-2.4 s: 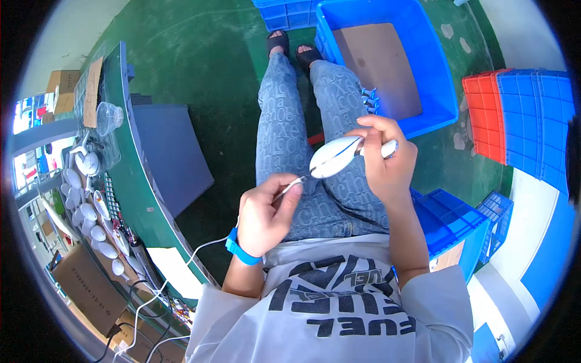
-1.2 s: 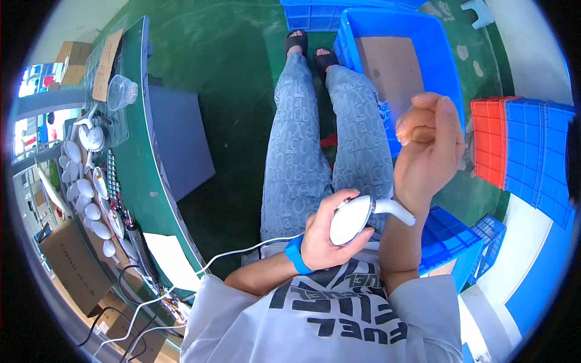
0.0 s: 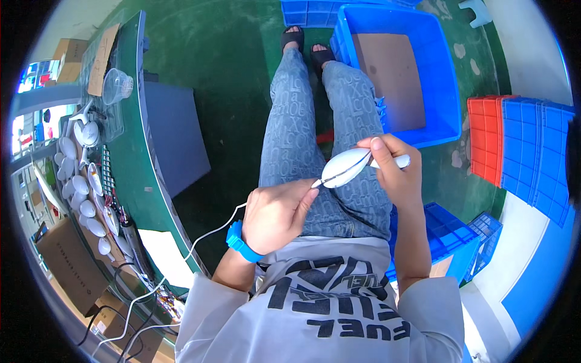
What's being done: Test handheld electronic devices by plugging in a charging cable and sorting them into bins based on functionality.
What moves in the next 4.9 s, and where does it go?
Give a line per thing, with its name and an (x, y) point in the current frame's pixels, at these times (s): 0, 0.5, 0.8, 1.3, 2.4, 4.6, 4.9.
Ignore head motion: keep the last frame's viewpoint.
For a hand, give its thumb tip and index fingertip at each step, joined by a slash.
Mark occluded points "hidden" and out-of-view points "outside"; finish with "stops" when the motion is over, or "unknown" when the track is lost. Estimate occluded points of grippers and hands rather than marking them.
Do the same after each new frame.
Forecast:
white charging cable: (192, 248) (193, 252) (214, 253) (268, 201) (261, 195) (265, 174) (198, 235)
white handheld massager: (354, 165) (349, 166) (352, 181) (455, 271) (411, 283) hidden hidden
white handheld massager: hidden hidden hidden (426, 149) (426, 149) (387, 79) (364, 100)
left hand: (315, 194)/(316, 186) (312, 186)/(315, 179) (298, 198)/(304, 197) (278, 97)/(293, 117) (270, 88)/(285, 101) (254, 121)/(269, 130) (261, 121)/(273, 125)
right hand: (375, 141)/(361, 148) (365, 151)/(358, 151) (365, 223)/(364, 153) (452, 272)/(456, 265) (406, 288)/(414, 286) (396, 80)/(397, 82) (401, 80)/(404, 86)

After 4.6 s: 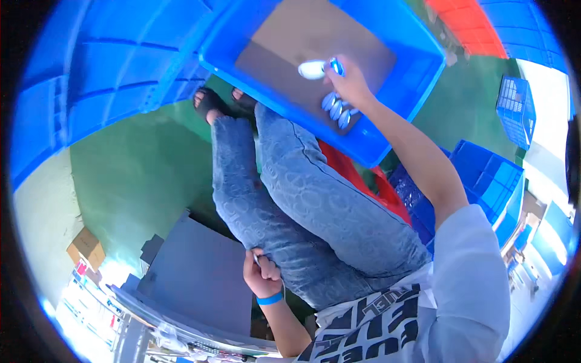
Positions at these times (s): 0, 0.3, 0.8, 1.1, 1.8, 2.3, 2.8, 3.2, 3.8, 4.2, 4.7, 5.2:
white charging cable: (284, 292) (278, 345) outside outside outside outside outside outside outside outside outside outside
white handheld massager: (318, 69) (306, 194) (301, 272) (300, 273) (307, 278) (314, 286) (313, 289) (313, 289) (313, 290) (312, 291) (362, 282) (365, 293)
left hand: (242, 255)/(258, 255) (246, 250)/(256, 248) (287, 333)/(305, 318) (298, 345)/(302, 324) (291, 350)/(294, 323) (306, 354)/(311, 329) outside/(308, 331) outside/(312, 336) (344, 342)/(307, 330) (352, 340)/(307, 332) (333, 342)/(341, 333) (346, 339)/(348, 335)
right hand: (327, 67)/(330, 64) (319, 219)/(334, 199) (300, 344)/(305, 332) (296, 339)/(306, 331) (306, 341)/(303, 330) (310, 334)/(338, 322) (311, 332)/(333, 323) (319, 326)/(327, 316) (311, 324)/(322, 314) (312, 325)/(316, 313) (356, 312)/(353, 303) (359, 315)/(354, 307)

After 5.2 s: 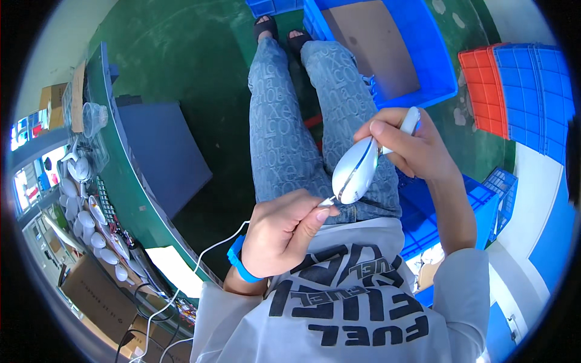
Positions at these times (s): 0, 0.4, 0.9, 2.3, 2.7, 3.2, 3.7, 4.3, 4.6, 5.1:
white charging cable: (199, 259) (195, 270) (168, 245) (210, 268) (250, 287) (234, 286) (220, 275) (279, 252) (237, 270) (240, 275)
white handheld massager: (361, 164) (352, 172) hidden (441, 155) (426, 201) (411, 205) (404, 197) (478, 184) (456, 259) (434, 265)
left hand: (326, 212)/(327, 211) (317, 208)/(318, 208) (403, 312)/(405, 290) (295, 160)/(306, 168) (380, 220)/(379, 217) (371, 231)/(369, 227) (361, 212)/(355, 212) (304, 155)/(307, 166) (320, 110)/(321, 119) (328, 117)/(328, 125)
right hand: (376, 128)/(362, 141) (383, 146)/(372, 148) (329, 163)/(322, 156) (462, 143)/(448, 145) (451, 184)/(431, 186) (438, 182)/(417, 186) (427, 185)/(416, 180) (492, 196)/(483, 191) (461, 263)/(459, 260) (435, 260)/(432, 262)

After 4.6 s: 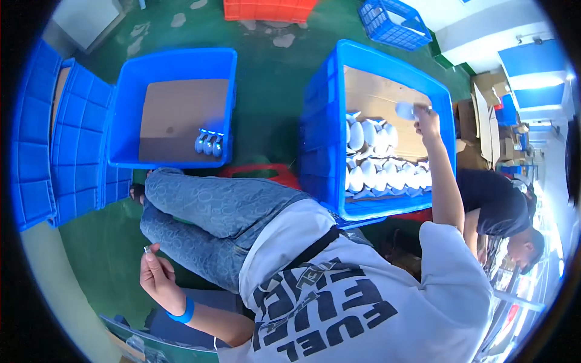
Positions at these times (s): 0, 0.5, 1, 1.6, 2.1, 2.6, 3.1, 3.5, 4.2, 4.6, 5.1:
white charging cable: (215, 344) (225, 345) (226, 344) (206, 337) (183, 315) (178, 264) (177, 263) stops
white handheld massager: (409, 111) (413, 132) (408, 135) hidden hidden hidden hidden hidden hidden hidden hidden
white handheld massager: (200, 142) (200, 142) (200, 142) (200, 142) (200, 142) (208, 141) (205, 140) (202, 142) (213, 139) (222, 131) (220, 135)
white handheld massager: (209, 144) (209, 144) (209, 144) (209, 144) (209, 144) (209, 144) (206, 146) (205, 149) (219, 144) stops
left hand: (146, 253)/(158, 247) (153, 248)/(165, 242) (158, 252)/(169, 246) (162, 245)/(173, 241) (174, 252)/(186, 249) (173, 266)/(182, 265) (172, 264)/(181, 265) stops
right hand: (417, 107)/(414, 107) (407, 130)/(410, 132) (411, 138)/(415, 137) (404, 97)/(405, 94) (214, 136)/(215, 125) (217, 139)/(219, 127) (208, 132)/(216, 128) (206, 134)/(216, 128) (221, 132)/(225, 129) (229, 137)/(234, 137) (227, 145)/(229, 144)

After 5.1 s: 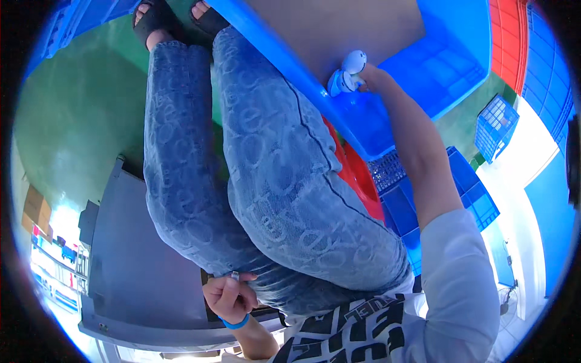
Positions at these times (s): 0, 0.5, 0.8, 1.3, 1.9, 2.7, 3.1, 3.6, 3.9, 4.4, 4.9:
white charging cable: (235, 276) (231, 260) (244, 348) (252, 323) (244, 351) (269, 335) (250, 342) (235, 353) (252, 360) (235, 353) (243, 357)
white handheld massager: (354, 63) (353, 62) (390, 59) outside outside (276, 336) (261, 331) (263, 334) (263, 334) (263, 331) (285, 352)
white handheld massager: (349, 82) (350, 85) (389, 93) outside outside (262, 340) (244, 333) (257, 338) stops
white handheld massager: (336, 83) (345, 87) (359, 146) outside hidden hidden hidden (240, 343) (244, 341) stops
left hand: (226, 279)/(244, 282) (223, 265)/(246, 263) (217, 254)/(236, 245) (269, 328)/(280, 313) (291, 340)/(289, 337) (306, 324)/(299, 321) (289, 326)/(280, 324) (282, 334)/(281, 334) (289, 346)/(286, 347) (267, 327)/(258, 333) (291, 352)/(294, 353)
right hand: (344, 77)/(344, 76) (357, 84)/(353, 71) (386, 62)/(379, 53) outside outside (270, 336)/(272, 334) (254, 327)/(259, 330) (263, 336)/(265, 343) (299, 338)/(283, 344) (267, 344)/(268, 338) (283, 349)/(281, 344)

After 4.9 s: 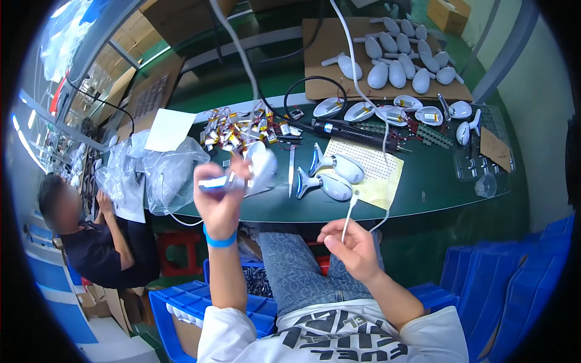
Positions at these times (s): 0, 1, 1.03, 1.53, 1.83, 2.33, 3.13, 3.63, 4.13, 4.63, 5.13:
white charging cable: (389, 201) (338, 222) (338, 223) (342, 224) (339, 223) (345, 220) (339, 222) (333, 217) (329, 218) (327, 245) (274, 251)
white handheld massager: (251, 172) (304, 283) (303, 283) (282, 265) (282, 263) (294, 259) (302, 265) (285, 277) (283, 279) (217, 277) (194, 345)
left hand: (246, 187)/(222, 173) (293, 261)/(306, 262) (290, 259)/(305, 263) (256, 243)/(266, 233) (255, 243)/(265, 235) (275, 242)/(275, 234) (290, 256)/(294, 243) (276, 253)/(283, 248) (278, 259)/(283, 247) (205, 278)/(206, 274) (197, 344)/(192, 343)
right hand: (330, 240)/(324, 231) (306, 294)/(311, 272) (304, 297)/(309, 273) (312, 278)/(309, 268) (312, 278)/(315, 271) (327, 265)/(328, 263) (333, 265)/(333, 266) (326, 301)/(332, 292) (328, 305)/(333, 295) (335, 281)/(338, 277) (281, 290)/(281, 288)

